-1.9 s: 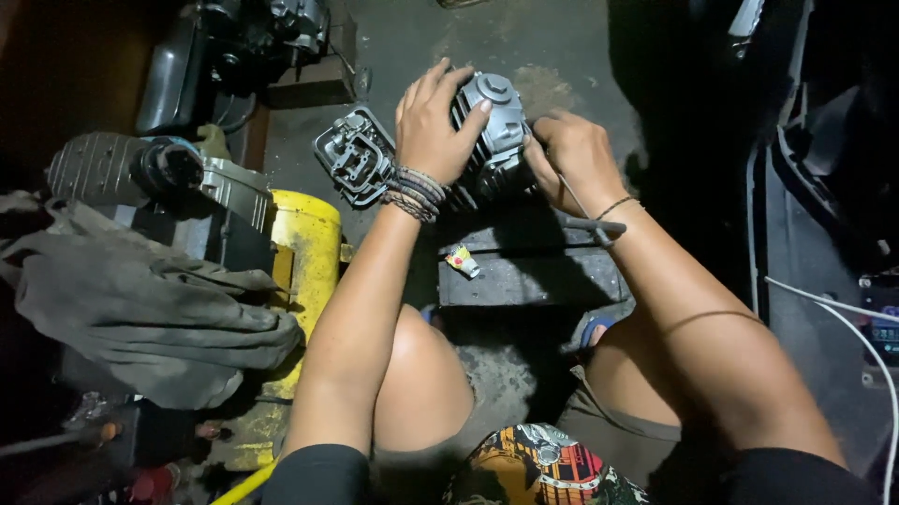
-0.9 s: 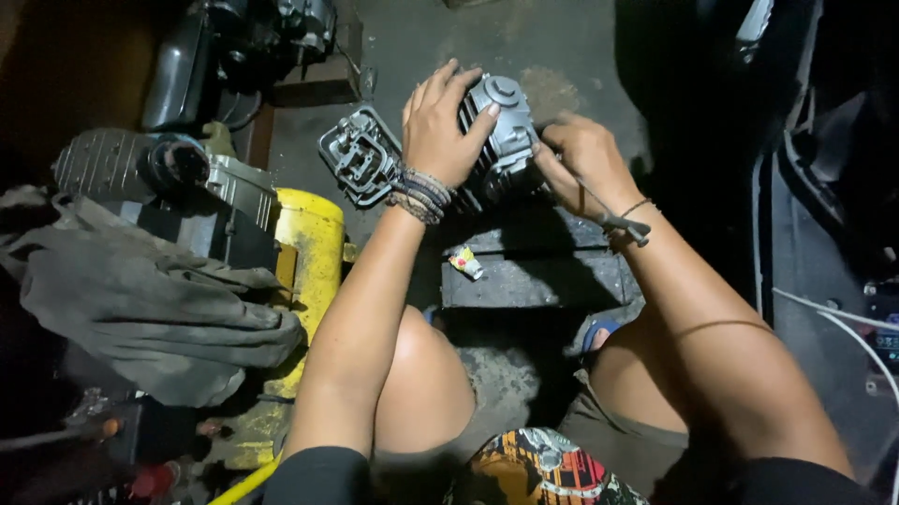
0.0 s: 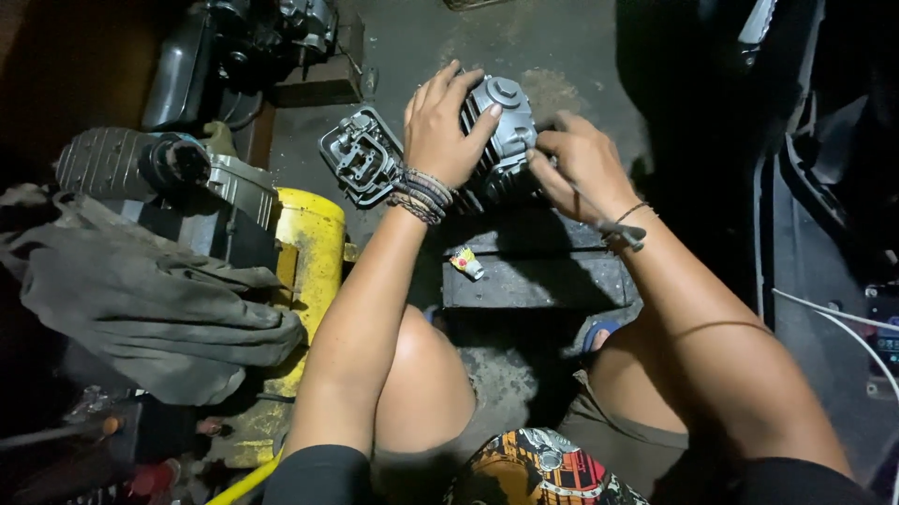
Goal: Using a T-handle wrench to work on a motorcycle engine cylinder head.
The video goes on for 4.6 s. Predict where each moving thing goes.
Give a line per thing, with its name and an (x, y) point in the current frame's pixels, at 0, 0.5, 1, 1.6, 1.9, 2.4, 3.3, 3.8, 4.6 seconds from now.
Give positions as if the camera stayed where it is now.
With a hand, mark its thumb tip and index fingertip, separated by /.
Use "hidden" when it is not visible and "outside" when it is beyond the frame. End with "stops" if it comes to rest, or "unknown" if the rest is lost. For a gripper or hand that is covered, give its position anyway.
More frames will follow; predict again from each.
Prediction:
metal T-handle wrench: (589, 201) (599, 183) (610, 172) (604, 182) (597, 183) (602, 180) (603, 184) (590, 192) (592, 198)

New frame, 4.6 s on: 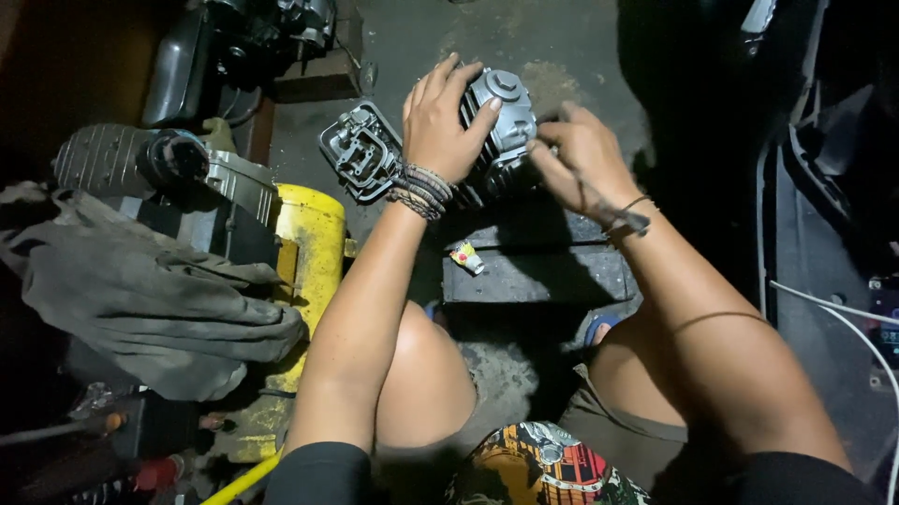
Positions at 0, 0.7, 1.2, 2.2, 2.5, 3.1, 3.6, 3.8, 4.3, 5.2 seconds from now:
metal T-handle wrench: (591, 192) (579, 195) (577, 193) (579, 192) (578, 195) (579, 196) stops

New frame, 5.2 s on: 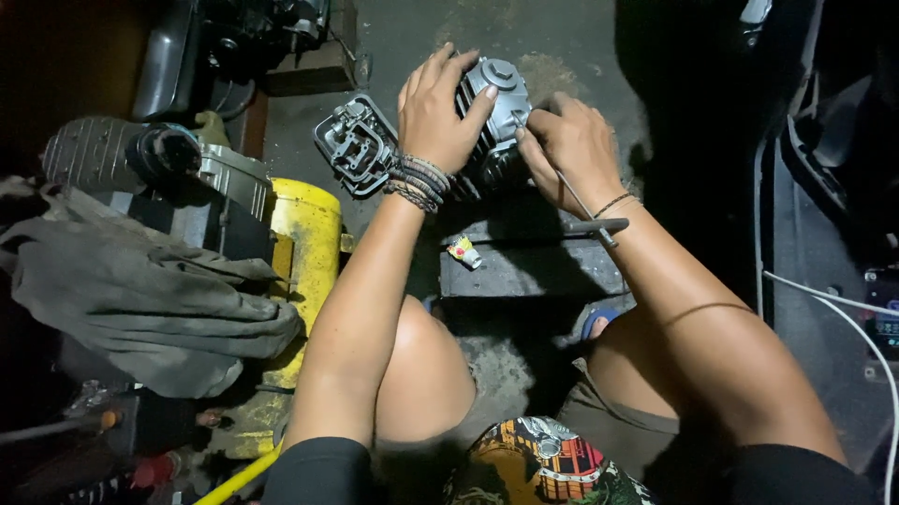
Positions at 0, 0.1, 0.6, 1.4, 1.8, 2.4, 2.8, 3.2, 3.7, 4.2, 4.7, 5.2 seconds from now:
metal T-handle wrench: (573, 194) (574, 192) (570, 194) (579, 191) (571, 198) (580, 190) (581, 202) (582, 203) (583, 202) (589, 198) (629, 132) (637, 101)
right hand: (526, 133)/(535, 139) (528, 134)/(534, 135) (522, 138)/(530, 138) (529, 136)/(536, 136) (530, 127)/(544, 136) (533, 125)/(548, 139) (529, 141)/(540, 145) (530, 146)/(538, 143) (529, 147)/(540, 150) (530, 147)/(541, 152) (550, 117)/(560, 149) (547, 111)/(556, 122)

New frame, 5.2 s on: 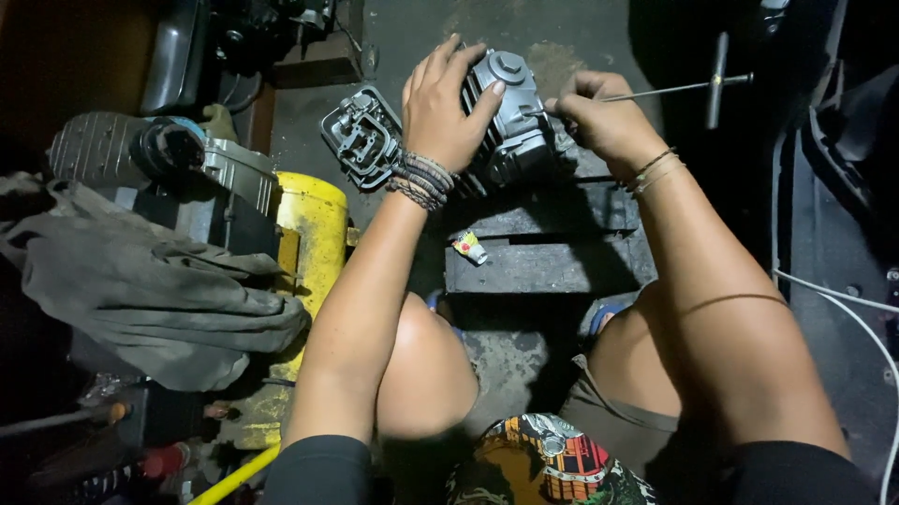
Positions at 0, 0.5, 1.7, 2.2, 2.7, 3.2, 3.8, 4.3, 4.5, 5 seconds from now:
metal T-handle wrench: (649, 93) (646, 70) (639, 58) (636, 50) (641, 66) (642, 63) (647, 103) (647, 104) (643, 108) (642, 115)
right hand: (556, 104)/(565, 114) (555, 74)/(558, 101) (548, 55)/(555, 98) (553, 61)/(565, 109) (550, 65)/(565, 109) (553, 55)/(554, 100) (547, 108)/(551, 121) stops

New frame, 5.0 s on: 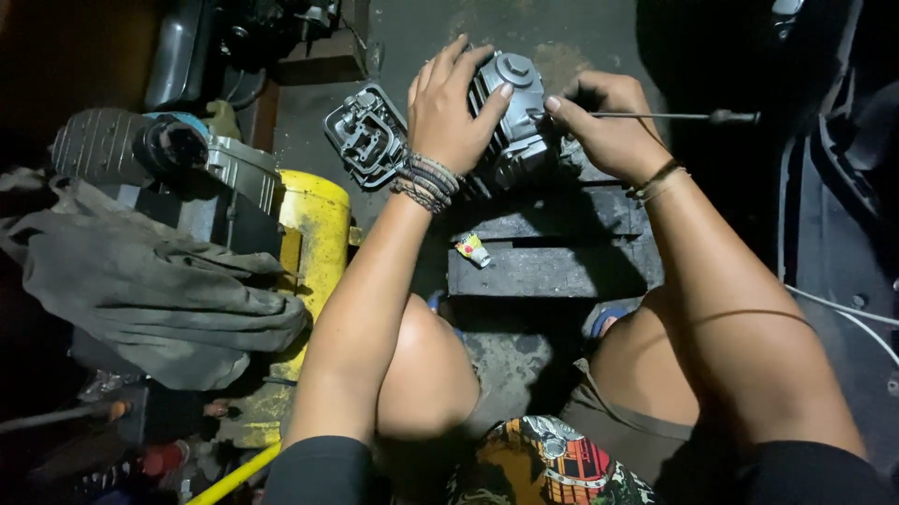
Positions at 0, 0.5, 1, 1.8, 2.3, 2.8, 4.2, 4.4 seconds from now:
metal T-handle wrench: (652, 115) (653, 117) (654, 118) (655, 112) (658, 111) (668, 80) (672, 91) (665, 115)
right hand: (553, 104)/(561, 117) (553, 112)/(559, 121) (554, 112)/(563, 123) (553, 108)/(559, 118) (555, 113)/(566, 133) (562, 105)/(579, 134) stops

